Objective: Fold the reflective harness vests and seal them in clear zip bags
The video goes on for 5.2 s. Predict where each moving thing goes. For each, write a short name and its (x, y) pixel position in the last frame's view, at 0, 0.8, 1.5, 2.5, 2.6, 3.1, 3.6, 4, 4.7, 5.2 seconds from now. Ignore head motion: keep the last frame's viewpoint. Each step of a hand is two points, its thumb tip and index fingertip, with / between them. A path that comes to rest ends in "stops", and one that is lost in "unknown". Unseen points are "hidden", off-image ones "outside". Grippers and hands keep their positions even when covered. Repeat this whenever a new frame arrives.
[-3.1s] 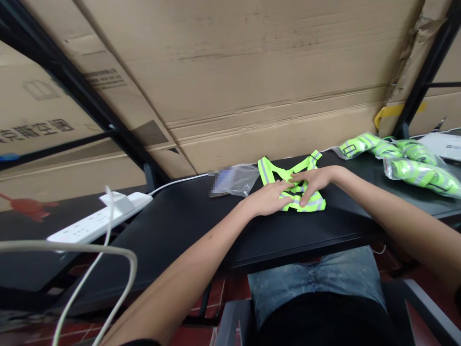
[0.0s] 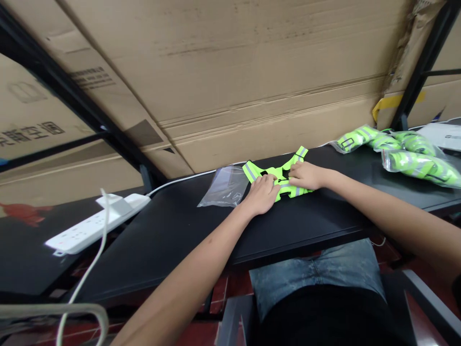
neon green reflective harness vest: (282, 181) (280, 181) (280, 181) (278, 183) (279, 183) (281, 182) (283, 180) (285, 178) (292, 178) (294, 180)
left hand: (278, 184)/(278, 184) (264, 199)/(266, 193) (263, 194)/(270, 184) (265, 182)/(267, 182) (265, 175)/(266, 181) (275, 181)/(274, 182) (278, 177)/(275, 172) (281, 181)/(275, 189) (292, 195)/(283, 184) (286, 169)/(280, 174)
right hand: (290, 180)/(299, 183) (290, 181)/(300, 185) (292, 182)/(300, 186) (288, 184)/(297, 187) (287, 184)/(297, 187) (289, 183)/(294, 179) (293, 181)/(289, 176) (289, 183)/(293, 184) (301, 189)/(296, 181) (294, 173)/(298, 178)

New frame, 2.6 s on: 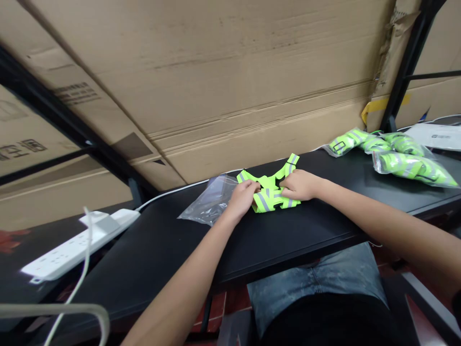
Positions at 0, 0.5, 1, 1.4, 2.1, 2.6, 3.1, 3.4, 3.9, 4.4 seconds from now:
neon green reflective harness vest: (272, 190) (275, 189) (277, 187) (278, 185) (285, 185) (288, 185) (292, 183) (290, 183) stops
left hand: (258, 183)/(259, 189) (269, 188)/(267, 189) (271, 184)/(268, 179) (274, 188)/(269, 197) (285, 202)/(277, 191) (280, 175)/(273, 181) (282, 176)/(279, 182) (282, 176)/(281, 175) (278, 177)/(286, 172) (295, 191)/(290, 178)
right hand: (281, 191)/(291, 193) (282, 189)/(288, 184) (286, 187)/(282, 182) (282, 189)/(287, 190) (294, 195)/(289, 187) (287, 179)/(292, 184) (286, 173)/(300, 178) (285, 170)/(302, 183) (284, 182)/(286, 177) (289, 173)/(289, 173)

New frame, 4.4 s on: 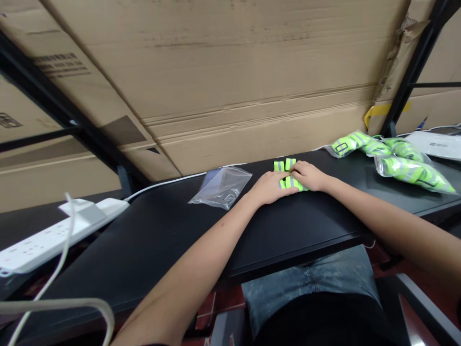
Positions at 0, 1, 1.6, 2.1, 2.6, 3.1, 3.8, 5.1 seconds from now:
neon green reflective harness vest: (290, 179) (292, 181) (290, 178) (290, 176) (292, 173) (290, 171) (286, 167) (291, 164)
left hand: (297, 189)/(291, 176) (295, 173)/(290, 186) (289, 171)/(284, 172) (287, 168)/(285, 167) (294, 181)/(290, 170) (294, 174)/(290, 166) (287, 171)/(279, 161) (279, 152)/(300, 163)
right hand: (292, 171)/(291, 172) (303, 184)/(296, 176) (294, 169)/(291, 170) (289, 181)/(292, 175) (293, 171)/(294, 170) (292, 164)/(294, 168) (277, 156)/(294, 166) unknown

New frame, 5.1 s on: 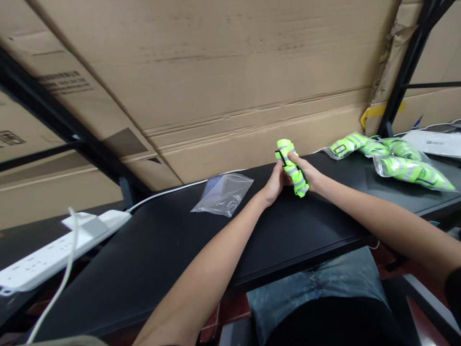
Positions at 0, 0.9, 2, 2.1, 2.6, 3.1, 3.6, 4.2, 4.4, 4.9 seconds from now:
neon green reflective harness vest: (292, 168) (294, 166) (305, 154) (307, 151) (311, 149) (302, 158) (290, 184) (289, 186) (292, 185) (293, 190)
clear plastic zip bag: (224, 194) (224, 194) (225, 191) (233, 189) (263, 189) (258, 183) (251, 176) (251, 183) (251, 181) (253, 171)
left hand: (280, 157)/(300, 167) (282, 158)/(287, 169) (251, 190)/(242, 182) (254, 192)/(254, 182) (291, 203)/(283, 197) (277, 192)/(276, 193) (263, 182)/(270, 176) (266, 186)/(276, 179) (268, 180)/(273, 176) (266, 173)/(268, 176)

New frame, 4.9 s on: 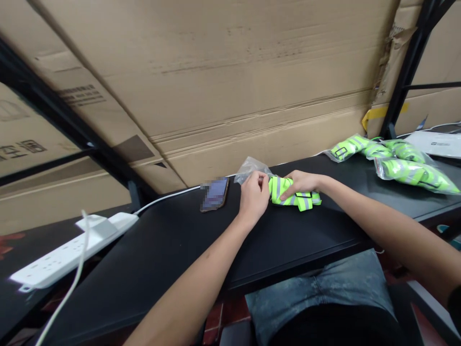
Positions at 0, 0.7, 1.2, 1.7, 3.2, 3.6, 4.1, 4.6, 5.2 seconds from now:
neon green reflective harness vest: (293, 193) (295, 193) (294, 193) (294, 189) (288, 191) (286, 193) (287, 195) (289, 200) (292, 203)
clear plastic zip bag: (253, 175) (260, 178) (262, 176) (261, 176) (251, 188) (242, 191) (245, 192) (255, 191) (260, 195)
left hand: (266, 176)/(267, 179) (272, 185)/(274, 187) (269, 197)/(267, 195) (275, 191)/(271, 202) (280, 192)/(277, 202) (278, 192)/(274, 205) (267, 208)/(259, 182) (277, 206)/(281, 186) (282, 208)/(285, 189)
right hand: (281, 201)/(281, 194) (281, 195)/(283, 188) (281, 194)/(282, 188) (283, 191)/(285, 186) (275, 185)/(284, 188) (279, 192)/(278, 191) (272, 197)/(274, 194) (272, 193)/(279, 194) (274, 193)/(289, 195)

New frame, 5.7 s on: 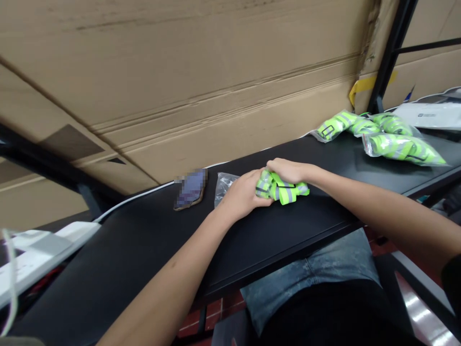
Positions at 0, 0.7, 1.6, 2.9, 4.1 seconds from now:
neon green reflective harness vest: (279, 188) (273, 184) (274, 189) (261, 184) (239, 191)
left hand: (271, 198)/(273, 175) (264, 194)/(266, 165) (273, 197)/(269, 181) (272, 193)/(264, 181) (266, 193)/(264, 181)
right hand: (268, 168)/(277, 177) (264, 172)/(271, 152) (268, 173)/(263, 174) (266, 178)/(264, 172) (269, 189)/(263, 188)

